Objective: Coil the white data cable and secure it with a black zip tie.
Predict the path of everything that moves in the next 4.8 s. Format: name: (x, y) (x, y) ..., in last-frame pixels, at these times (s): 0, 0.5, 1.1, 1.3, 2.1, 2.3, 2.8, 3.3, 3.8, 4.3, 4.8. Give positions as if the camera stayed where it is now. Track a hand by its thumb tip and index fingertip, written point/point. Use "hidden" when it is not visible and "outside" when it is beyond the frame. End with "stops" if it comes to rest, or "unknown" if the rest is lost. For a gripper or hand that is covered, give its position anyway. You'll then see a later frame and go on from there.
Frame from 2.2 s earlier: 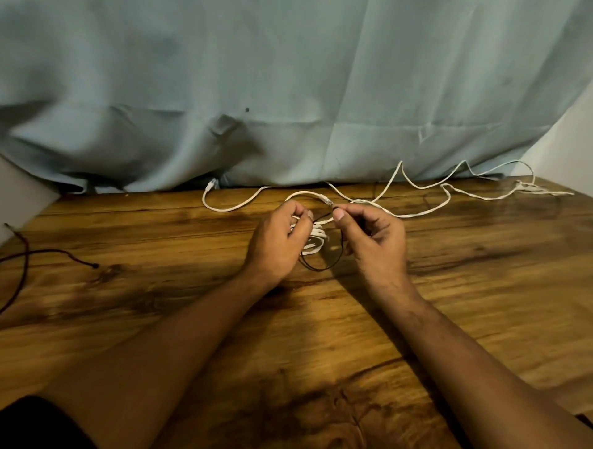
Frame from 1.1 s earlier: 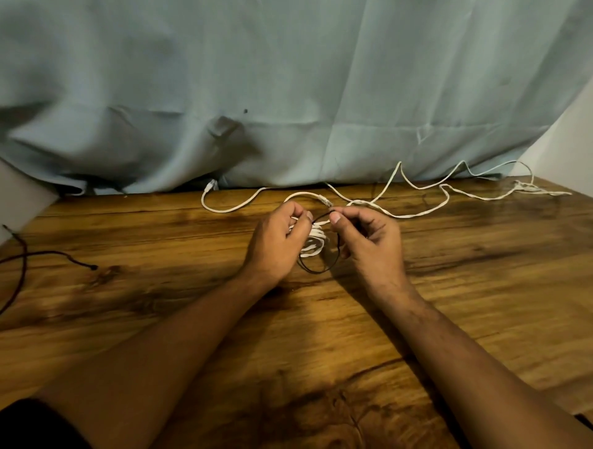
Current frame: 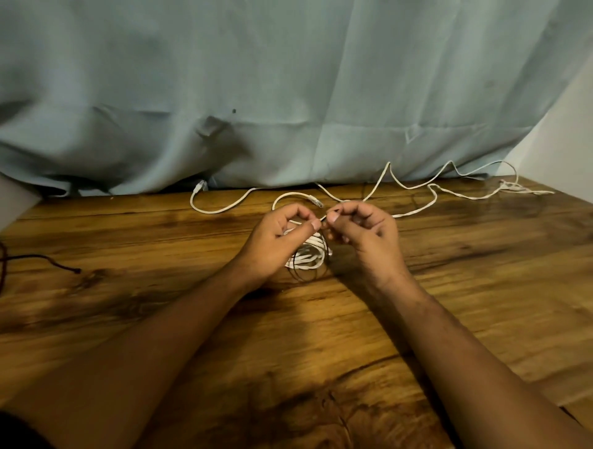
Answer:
coiled white data cable: (307, 250) (305, 253) (307, 255) (307, 254) (319, 257) (323, 262) (334, 265) (311, 255) (315, 255) (323, 262) (321, 262)
black zip tie: (323, 246) (326, 218) (340, 204) (349, 196) (355, 190) (351, 198) (349, 206) (313, 248) (321, 238) (349, 201) (325, 233)
left hand: (316, 221)/(315, 226) (313, 221)/(314, 226) (315, 223)/(317, 229) (308, 217)/(314, 227) (314, 214)/(313, 238) (325, 220)/(318, 241) (339, 241)/(340, 231) (313, 227)/(316, 232) (307, 216)/(313, 234) (325, 240)/(321, 240) (323, 235)/(319, 232)
right hand: (330, 218)/(330, 213) (321, 230)/(316, 220) (321, 228)/(318, 228) (323, 222)/(322, 225) (329, 210)/(331, 215) (326, 220)/(330, 223) (333, 228)/(335, 229) (319, 254)/(313, 249) (318, 235)/(322, 224) (328, 223)/(332, 237) (325, 225)/(323, 233)

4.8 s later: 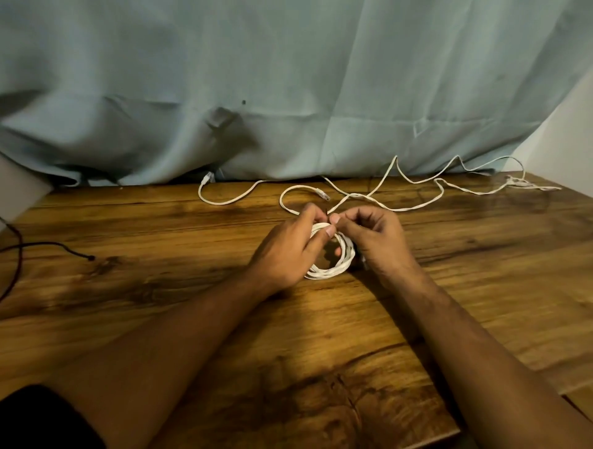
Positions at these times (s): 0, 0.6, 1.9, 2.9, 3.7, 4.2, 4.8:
left hand: (332, 226)/(327, 224) (318, 211)/(320, 225) (331, 231)/(327, 230) (319, 216)/(318, 229) (330, 230)/(324, 221) (333, 230)/(334, 218) (328, 226)/(326, 217)
right hand: (334, 216)/(332, 225) (320, 238)/(317, 242) (334, 219)/(334, 247) (327, 231)/(334, 223) (341, 218)/(336, 217) (346, 215)/(339, 211) (345, 214)/(348, 207)

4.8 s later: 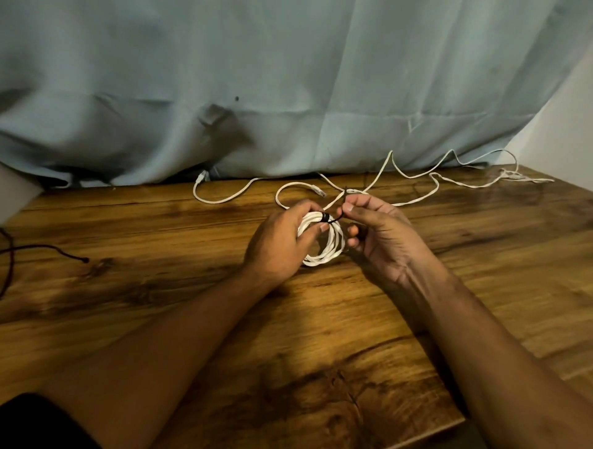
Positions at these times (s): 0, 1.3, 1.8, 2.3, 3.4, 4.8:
black zip tie: (331, 218) (336, 222) (336, 222) (332, 221) (331, 222) (331, 231)
left hand: (325, 222)/(322, 213) (330, 227)/(330, 215) (329, 226)/(328, 211) (328, 226)/(328, 213) (328, 228)/(329, 216) (328, 240)/(333, 229)
right hand: (342, 209)/(344, 202) (347, 218)/(341, 218) (349, 222)/(344, 222) (340, 218)/(333, 215) (340, 222)/(339, 214) (335, 228)/(324, 223)

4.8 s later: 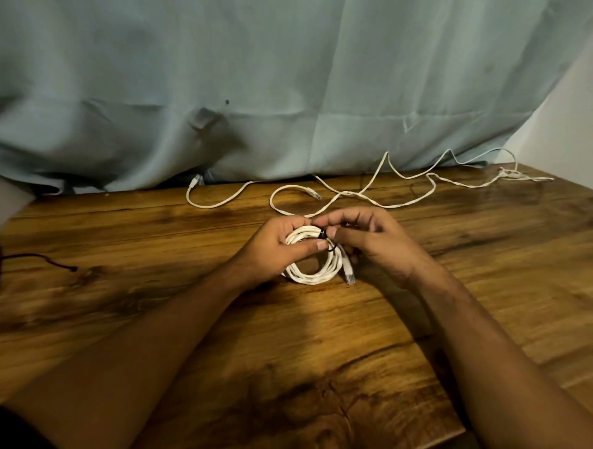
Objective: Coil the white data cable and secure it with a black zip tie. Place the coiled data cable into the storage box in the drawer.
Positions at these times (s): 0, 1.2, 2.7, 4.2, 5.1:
coiled white data cable: (313, 256) (331, 260) (368, 264) outside hidden
black zip tie: (323, 235) (341, 236) (373, 236) outside hidden
left hand: (321, 245)/(326, 233) (337, 241)/(340, 239) (352, 259)/(350, 251) outside (496, 273)/(496, 272)
right hand: (328, 232)/(317, 227) (340, 219)/(337, 221) (393, 250)/(396, 242) outside (531, 290)/(529, 286)

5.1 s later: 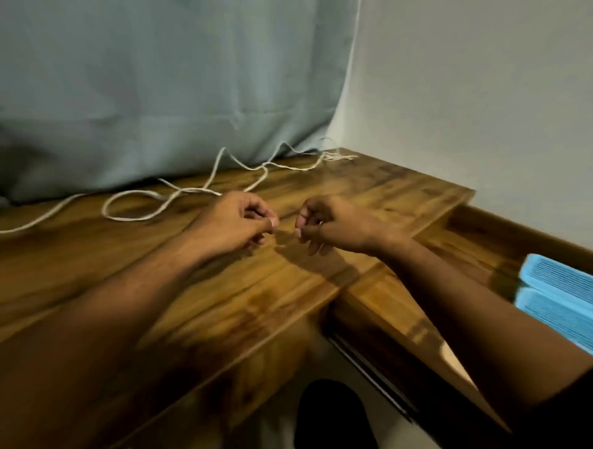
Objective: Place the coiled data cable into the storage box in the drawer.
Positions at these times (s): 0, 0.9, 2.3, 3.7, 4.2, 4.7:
twisted white data cable: (255, 184) (215, 183) (210, 212) (187, 202) (161, 190) (193, 201)
left hand: (274, 225)/(274, 224) (90, 232)/(98, 216) (52, 186)/(60, 184) (51, 182)/(64, 190) (78, 200)/(88, 210) (99, 201)/(118, 219)
right hand: (299, 231)/(301, 229) (118, 231)/(128, 224) (107, 242)/(103, 232) (111, 243)/(125, 240) (96, 238)/(91, 228) (116, 192)/(125, 189)

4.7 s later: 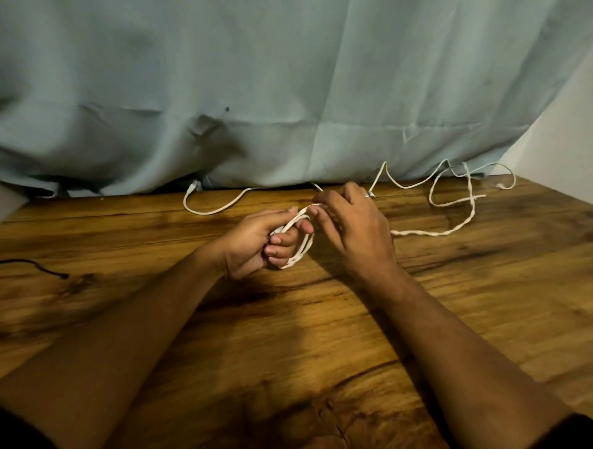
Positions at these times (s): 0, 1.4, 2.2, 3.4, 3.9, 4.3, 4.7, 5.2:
twisted white data cable: (394, 232) (359, 240) (304, 213) (255, 236) (279, 228) (290, 233) (273, 225) (252, 224)
left hand: (298, 210)/(311, 232) (263, 184)/(274, 189) (288, 216)/(290, 237) (253, 188)/(264, 192) (289, 215)/(292, 234) (298, 209)/(310, 232) (274, 187)/(286, 203) (261, 191)/(274, 197)
right hand: (316, 205)/(317, 201) (277, 263)/(286, 265) (316, 206)/(318, 199) (271, 264)/(280, 264) (304, 220)/(300, 213) (312, 218)/(302, 200) (305, 234)/(303, 218) (273, 263)/(278, 260)

